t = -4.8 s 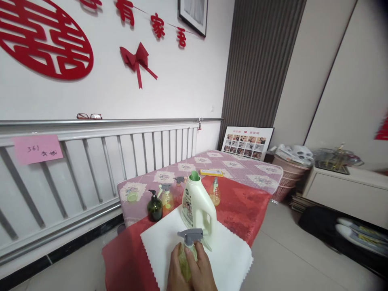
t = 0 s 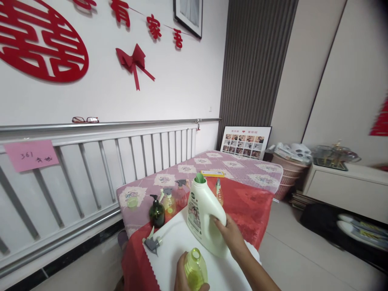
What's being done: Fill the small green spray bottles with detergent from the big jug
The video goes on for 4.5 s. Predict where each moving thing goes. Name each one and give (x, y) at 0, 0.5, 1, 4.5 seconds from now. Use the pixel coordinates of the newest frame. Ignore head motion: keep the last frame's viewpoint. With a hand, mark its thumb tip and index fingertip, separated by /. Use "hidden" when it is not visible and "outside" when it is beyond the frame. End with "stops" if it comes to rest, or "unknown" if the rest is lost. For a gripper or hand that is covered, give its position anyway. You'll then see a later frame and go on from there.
large pale green detergent jug: (206, 217) (235, 229) (264, 260) hidden
small green spray bottle: hidden (196, 271) (190, 260) (187, 252)
right hand: (215, 217)/(215, 214) (241, 218)/(243, 220) (261, 243)/(252, 232) unknown

